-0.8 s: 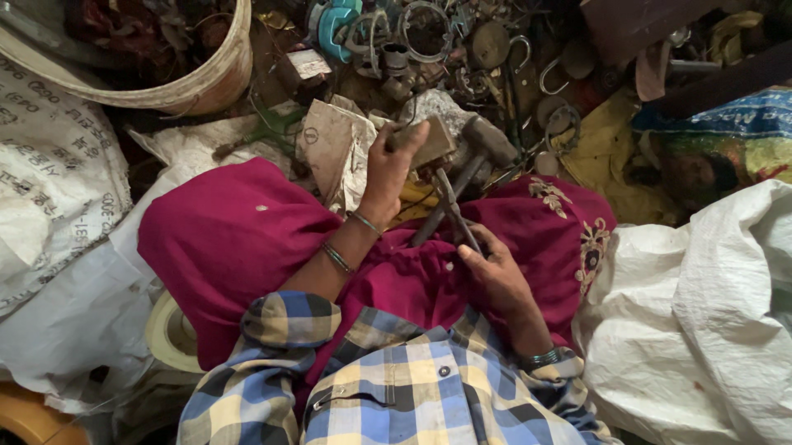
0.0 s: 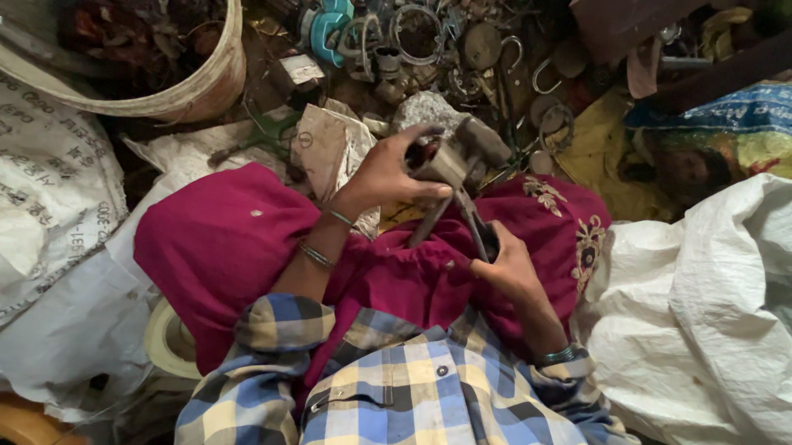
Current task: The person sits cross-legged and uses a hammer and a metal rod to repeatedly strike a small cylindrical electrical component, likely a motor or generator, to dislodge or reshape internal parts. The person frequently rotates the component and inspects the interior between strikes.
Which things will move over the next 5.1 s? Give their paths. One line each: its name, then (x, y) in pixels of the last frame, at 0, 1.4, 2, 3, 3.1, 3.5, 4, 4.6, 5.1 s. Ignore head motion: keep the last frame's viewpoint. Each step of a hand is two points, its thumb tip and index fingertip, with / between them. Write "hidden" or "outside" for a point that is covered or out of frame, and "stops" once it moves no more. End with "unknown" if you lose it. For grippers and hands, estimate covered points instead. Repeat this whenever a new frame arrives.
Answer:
small metal motor stator: (436, 161) (409, 154) (411, 159) (413, 151) (413, 152) (417, 143) (401, 167) (402, 155) (402, 150)
dark metal pliers: (473, 220) (470, 204) (467, 213) (456, 218) (456, 218) (450, 224) (580, 206) (632, 310) (685, 306)
left hand: (450, 190)/(441, 129) (414, 134)/(413, 134) (394, 107)/(430, 146) (429, 130)/(407, 129) (436, 137)/(406, 132) (437, 138)/(419, 131) (369, 128)/(410, 137) (379, 116)/(407, 124) (384, 115)/(391, 115)
right hand: (467, 262)/(479, 241) (484, 244)/(489, 197) (480, 244)/(465, 222) (466, 249)/(456, 228) (466, 249)/(456, 226) (462, 277)/(448, 256) (537, 226)/(534, 207) (582, 302)/(571, 259) (626, 261)/(620, 224)

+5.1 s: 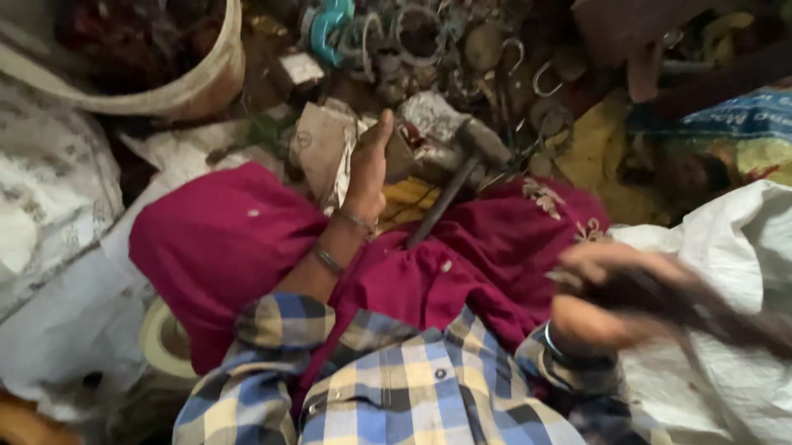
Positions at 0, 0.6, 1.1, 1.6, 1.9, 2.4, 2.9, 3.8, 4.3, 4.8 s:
small metal motor stator: (403, 148) (411, 147) (409, 150) (404, 132) (406, 137) (411, 141) (406, 146) (416, 163) (442, 150) (426, 150)
dark metal pliers: (687, 309) (698, 336) (683, 329) (439, 187) (465, 157) (676, 231) (671, 230) (454, 127) (485, 139) (473, 156)
left hand: (386, 113)/(393, 112) (397, 116)/(403, 117) (393, 118)/(404, 114) (382, 106)/(388, 103) (373, 103)/(384, 102) (412, 143)/(403, 111) (410, 146)/(400, 109) (399, 127)/(407, 141) (441, 183)/(435, 116) (427, 151)/(429, 141)
right hand: (628, 263)/(623, 226) (663, 253)/(674, 245) (614, 231)/(593, 207) (444, 199)/(463, 199) (462, 182)/(457, 185) (631, 263)/(612, 215) (598, 230)/(562, 197) (430, 164)/(446, 144) (469, 151)/(464, 152) (477, 163)/(460, 170)

